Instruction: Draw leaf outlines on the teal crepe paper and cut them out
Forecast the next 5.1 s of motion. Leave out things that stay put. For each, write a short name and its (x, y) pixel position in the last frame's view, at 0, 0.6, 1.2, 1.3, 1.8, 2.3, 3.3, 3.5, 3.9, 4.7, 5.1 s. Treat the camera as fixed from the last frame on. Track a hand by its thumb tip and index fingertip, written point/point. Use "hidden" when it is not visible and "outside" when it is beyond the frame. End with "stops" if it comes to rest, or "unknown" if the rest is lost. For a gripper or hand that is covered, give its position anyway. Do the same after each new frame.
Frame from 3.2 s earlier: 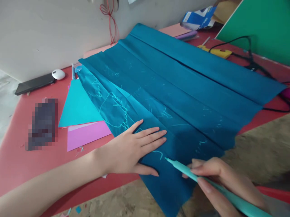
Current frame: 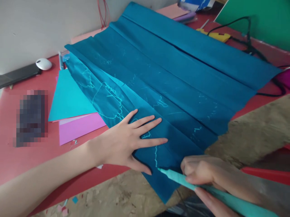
mint green marker pen: (211, 193) (215, 196) (216, 195) (217, 195) (219, 193) (216, 196) (226, 182) (221, 179) (220, 175) (196, 176) (199, 179)
right hand: (194, 175)/(192, 183) (190, 178)/(195, 189) (194, 177)/(197, 191) (194, 177)/(197, 191) (193, 173)/(195, 187) (193, 177)/(199, 192) (195, 167)/(203, 180) (189, 168)/(203, 180) (182, 164)/(201, 175) (171, 174)/(186, 182) (172, 174)/(189, 183)

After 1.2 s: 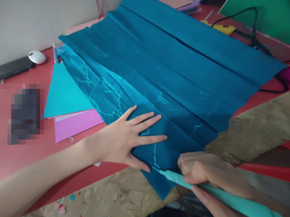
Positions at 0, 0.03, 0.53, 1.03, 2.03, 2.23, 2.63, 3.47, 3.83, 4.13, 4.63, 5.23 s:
mint green marker pen: (215, 193) (216, 193) (219, 191) (216, 194) (226, 180) (222, 177) (222, 173) (196, 174) (199, 177) (200, 176) (201, 169) (186, 159)
right hand: (193, 175)/(196, 189) (194, 175)/(197, 189) (193, 171)/(194, 185) (192, 174)/(198, 190) (195, 166)/(203, 178) (188, 166)/(202, 178) (181, 162)/(201, 173) (170, 172)/(186, 180) (171, 172)/(189, 181) (174, 173)/(192, 183) (174, 166)/(191, 175) (161, 159)/(177, 166)

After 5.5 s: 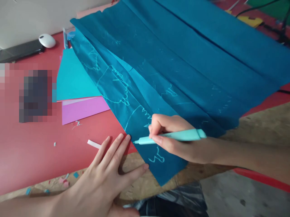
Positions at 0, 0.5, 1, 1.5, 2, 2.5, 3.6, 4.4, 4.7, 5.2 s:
teal crepe paper sheet: (176, 68) (176, 68) (176, 68) (176, 68) (176, 68) (176, 68) (176, 68) (176, 68) (168, 80) (182, 74)
mint green marker pen: (170, 138) (170, 139) (177, 140) (180, 143) (185, 141) (215, 81) (163, 94) (209, 51) (184, 72) (183, 159)
left hand: (137, 215)/(150, 163) (137, 216)/(151, 164) (137, 214)/(150, 164) (136, 212)/(151, 164) outside/(151, 165) (129, 197)/(133, 197) (124, 159)/(128, 127) (111, 136)/(122, 122) (115, 118)/(123, 117) (113, 106)/(125, 112)
right hand: (152, 138)/(162, 142) (152, 138)/(161, 142) (160, 141)/(172, 144) (164, 146)/(178, 149) (166, 143)/(182, 148) (197, 72)/(220, 81) (156, 99)/(143, 91) (189, 59)/(183, 51) (174, 73)/(167, 70) (163, 163)/(153, 143)

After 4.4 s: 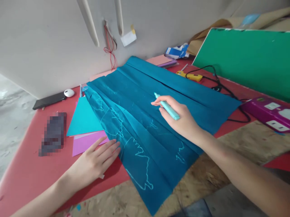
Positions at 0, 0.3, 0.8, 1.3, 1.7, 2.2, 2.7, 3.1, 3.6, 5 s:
teal crepe paper sheet: (154, 119) (152, 119) (156, 118) (166, 109) (170, 95) (166, 92) (167, 97) (165, 107) (152, 137) (153, 143)
mint green marker pen: (167, 107) (159, 115) (148, 174) (153, 154) (161, 118) (198, 75) (194, 81) (192, 100) (176, 140) (137, 202)
left hand: (113, 164)/(121, 152) (116, 150)/(122, 148) (115, 142)/(122, 145) (123, 128)/(130, 132) (144, 101)/(148, 101) (138, 109)/(138, 109) (150, 104)/(153, 101) (141, 116)/(140, 118) (108, 146)/(118, 148) (122, 147)/(129, 130)
right hand: (159, 110)/(154, 106) (153, 116)/(149, 114) (139, 177)/(133, 165) (142, 153)/(137, 140) (155, 117)/(150, 106) (189, 82)/(192, 75) (185, 87)/(187, 82) (183, 104)/(184, 98) (168, 137)/(166, 137) (136, 200)/(126, 196)

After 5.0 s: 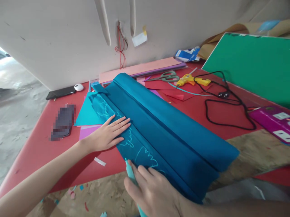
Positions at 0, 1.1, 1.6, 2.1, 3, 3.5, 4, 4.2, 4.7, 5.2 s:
teal crepe paper sheet: (154, 139) (155, 134) (156, 132) (152, 132) (151, 135) (160, 131) (162, 126) (162, 127) (163, 128) (163, 131)
mint green marker pen: (134, 186) (161, 168) (160, 166) (162, 169) (170, 129) (183, 103) (187, 96) (185, 93) (187, 92) (202, 84)
left hand: (125, 139)/(132, 125) (103, 103)/(108, 95) (104, 101)/(106, 94) (126, 141)/(135, 129) (106, 99)/(106, 92) (142, 152)/(149, 142) (144, 172)/(149, 159) (140, 173)/(143, 169) (129, 139)/(139, 134) (94, 146)/(120, 139)
right hand: (134, 184)/(125, 180) (158, 175)/(150, 167) (156, 176)/(150, 167) (156, 173)/(150, 165) (160, 130)/(159, 126) (178, 107)/(175, 99) (180, 97)/(181, 91) (180, 97)/(178, 92) (185, 93)/(180, 88) (194, 88)/(197, 79)

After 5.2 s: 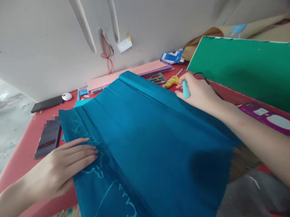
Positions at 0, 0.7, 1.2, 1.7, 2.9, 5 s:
teal crepe paper sheet: (152, 142) (165, 126) (168, 128) (167, 126) (165, 138) (142, 131)
mint green marker pen: (186, 89) (179, 97) (176, 105) (180, 103) (176, 116) (168, 151)
left hand: (78, 167)/(105, 158) (149, 101)/(151, 104) (126, 124)/(132, 122) (121, 136)/(128, 127) (121, 152)/(122, 151) (90, 141)/(93, 125)
right hand: (179, 92)/(181, 84) (160, 106)/(168, 96) (166, 112)/(167, 103) (170, 109)/(173, 102) (168, 120)/(168, 118) (157, 145)/(149, 139)

